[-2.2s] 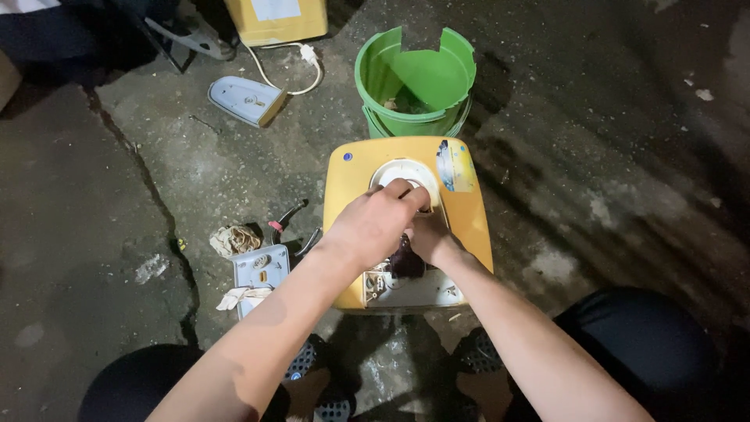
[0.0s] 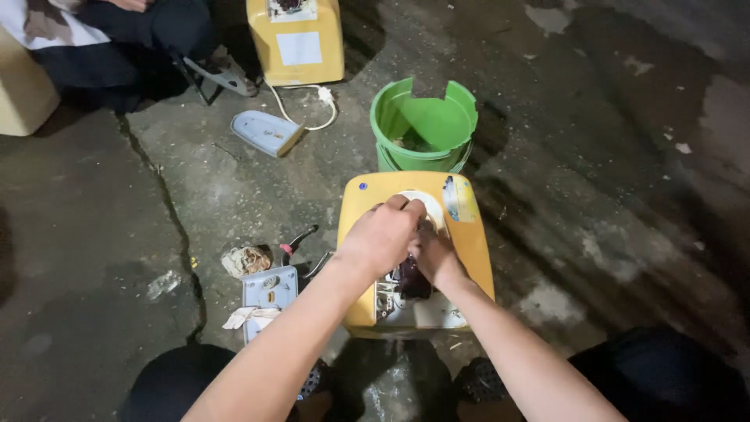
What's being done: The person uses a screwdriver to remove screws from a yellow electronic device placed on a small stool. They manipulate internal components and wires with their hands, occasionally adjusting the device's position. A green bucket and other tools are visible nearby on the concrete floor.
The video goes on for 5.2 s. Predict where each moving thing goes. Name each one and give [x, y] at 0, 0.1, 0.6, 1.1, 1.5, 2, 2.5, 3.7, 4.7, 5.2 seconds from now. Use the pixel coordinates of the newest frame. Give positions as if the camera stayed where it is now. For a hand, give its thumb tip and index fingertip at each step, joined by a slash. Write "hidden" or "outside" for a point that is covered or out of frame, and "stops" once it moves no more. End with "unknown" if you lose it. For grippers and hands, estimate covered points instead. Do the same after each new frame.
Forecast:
orange and blue screwdriver: hidden hidden hidden [416, 225] hidden hidden hidden [429, 212] [424, 214] [419, 208]
left hand: [413, 242]/[412, 219] [417, 238]/[411, 216] [420, 229]/[405, 212] [408, 239]/[413, 214] [409, 244]/[420, 213] [422, 232]/[426, 210] [432, 234]/[426, 214] [437, 229]/[415, 210] [428, 223]/[409, 209] [414, 226]/[403, 209]
right hand: [418, 237]/[414, 231] [410, 248]/[419, 235] [407, 251]/[415, 253] [404, 254]/[417, 254] [410, 254]/[417, 256] [421, 257]/[423, 254] [426, 258]/[419, 251] [421, 265]/[423, 251] [415, 271]/[417, 248] [418, 280]/[415, 256]

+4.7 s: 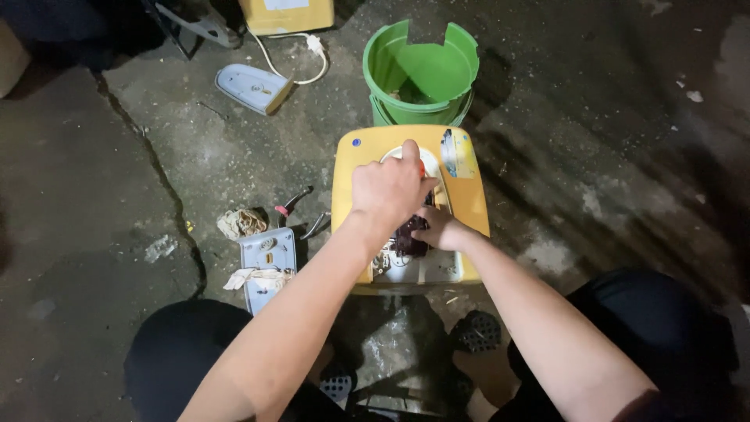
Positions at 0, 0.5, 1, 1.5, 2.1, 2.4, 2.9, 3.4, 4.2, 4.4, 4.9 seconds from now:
left hand: [426, 180]/[405, 165] [410, 184]/[398, 166] [417, 177]/[393, 163] [428, 167]/[386, 168] [436, 174]/[445, 146] [412, 191]/[435, 157] [404, 179]/[412, 150] [401, 182]/[392, 145] [426, 180]/[399, 160] [414, 186]/[403, 156] [422, 168]/[387, 155]
right hand: [412, 233]/[414, 209] [415, 241]/[412, 217] [455, 224]/[465, 217] [415, 224]/[424, 223] [428, 235]/[425, 219] [438, 235]/[426, 222] [435, 240]/[417, 218] [430, 239]/[423, 221] [430, 239]/[424, 221] [429, 239]/[430, 225] [415, 210]/[421, 200]

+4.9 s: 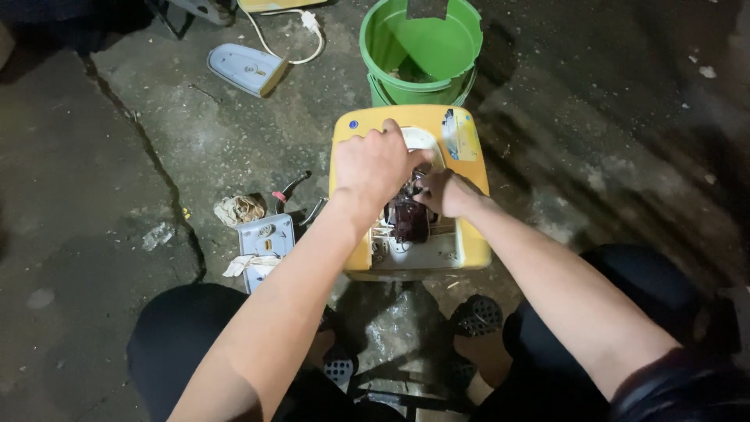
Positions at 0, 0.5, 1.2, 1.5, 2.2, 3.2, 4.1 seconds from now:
orange and blue screwdriver: hidden hidden hidden hidden hidden [348, 109] [298, 112]
left hand: [423, 151]/[386, 137] [434, 167]/[434, 146] [427, 177]/[439, 142] [423, 175]/[439, 141] [405, 179]/[406, 147] [349, 77]/[313, 109] [219, 58]/[237, 110]
right hand: [417, 196]/[422, 185] [414, 201]/[424, 198] [419, 207]/[427, 201] [423, 208]/[430, 201] [415, 204]/[419, 195] [417, 146]/[408, 138] [448, 139]/[452, 104]

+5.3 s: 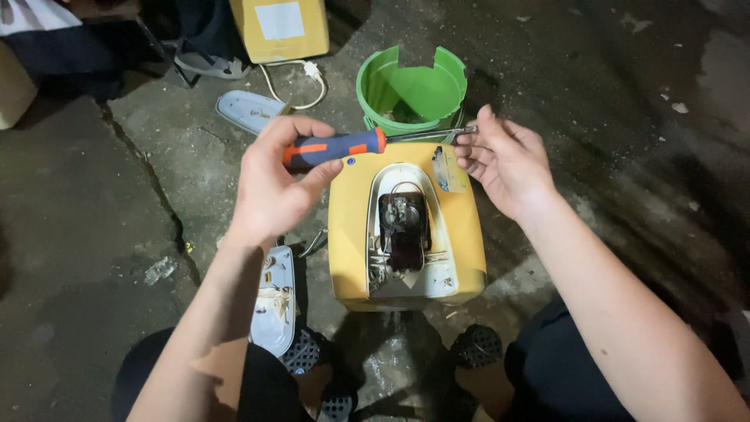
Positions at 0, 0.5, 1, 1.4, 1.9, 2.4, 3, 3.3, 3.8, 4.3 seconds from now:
orange and blue screwdriver: [363, 143] [357, 144] [356, 144] [349, 144] [302, 125] [321, 184] [298, 228] [292, 231] [255, 244] [258, 266]
small metal screw: [471, 129] [461, 134] [453, 138] [454, 138] [468, 132] hidden hidden hidden hidden hidden
left hand: [337, 166]/[327, 136] [329, 168]/[318, 138] [326, 166]/[316, 135] [322, 168]/[313, 137] [281, 143]/[260, 110] [341, 199]/[342, 172] [308, 232]/[312, 218] [297, 236]/[300, 219] [269, 250]/[277, 231] [256, 273]/[259, 258]
right hand: [487, 107]/[474, 127] [468, 139]/[468, 117] [461, 134]/[457, 128] [456, 147]/[455, 133] [469, 135]/[469, 126] [391, 176]/[384, 174] [336, 220]/[336, 221] [323, 222]/[324, 225] [400, 226]/[402, 225] [407, 217]/[413, 216]

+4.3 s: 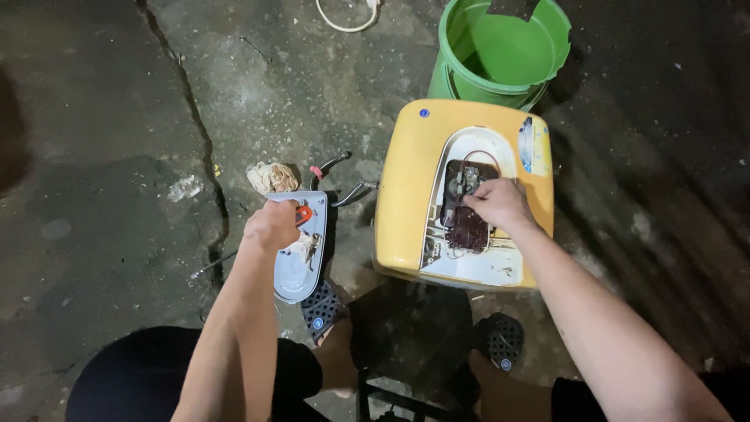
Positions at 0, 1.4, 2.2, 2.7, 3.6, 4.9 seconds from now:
orange and blue screwdriver: [293, 219] [389, 192] [324, 143] [430, 141] [441, 171] [438, 163]
left hand: [290, 227]/[294, 211] [403, 218]/[391, 199] [334, 168]/[321, 151] [437, 182]/[444, 98] [456, 190]/[456, 138] [456, 187]/[453, 136]
right hand: [468, 200]/[474, 199] [415, 207]/[411, 198] [484, 230]/[486, 218] [475, 221]/[470, 215] [476, 219]/[468, 207] [474, 187]/[466, 187]

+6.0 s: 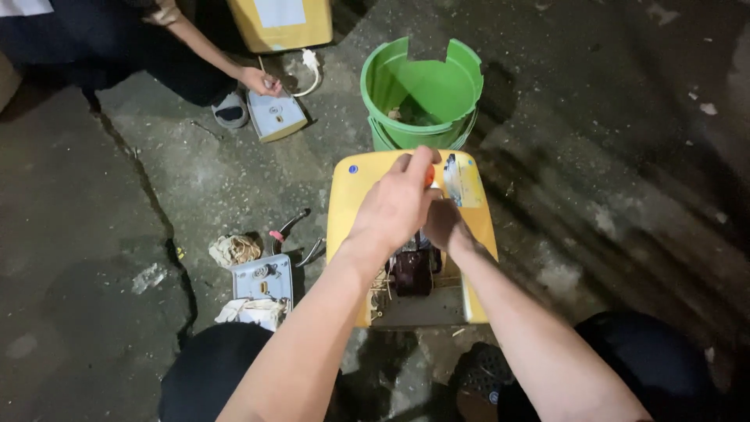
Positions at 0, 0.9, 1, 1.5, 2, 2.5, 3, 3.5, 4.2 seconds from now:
orange and blue screwdriver: [428, 177] [421, 168] [418, 168] [425, 161] [421, 161] [413, 160] [411, 163] [423, 169] [428, 164]
left hand: [436, 191]/[434, 160] [427, 185]/[421, 157] [425, 184]/[415, 157] [428, 178]/[417, 154] [428, 175]/[423, 154] [421, 166]/[416, 149] [411, 175]/[414, 149] [414, 183]/[419, 158] [423, 178]/[421, 150]
right hand: [421, 209]/[423, 212] [422, 210]/[416, 207] [423, 210]/[417, 207] [417, 207]/[411, 205] [412, 201]/[418, 193] [430, 192]/[420, 139] [419, 190]/[409, 134] [418, 193]/[414, 134] [421, 191]/[425, 134]

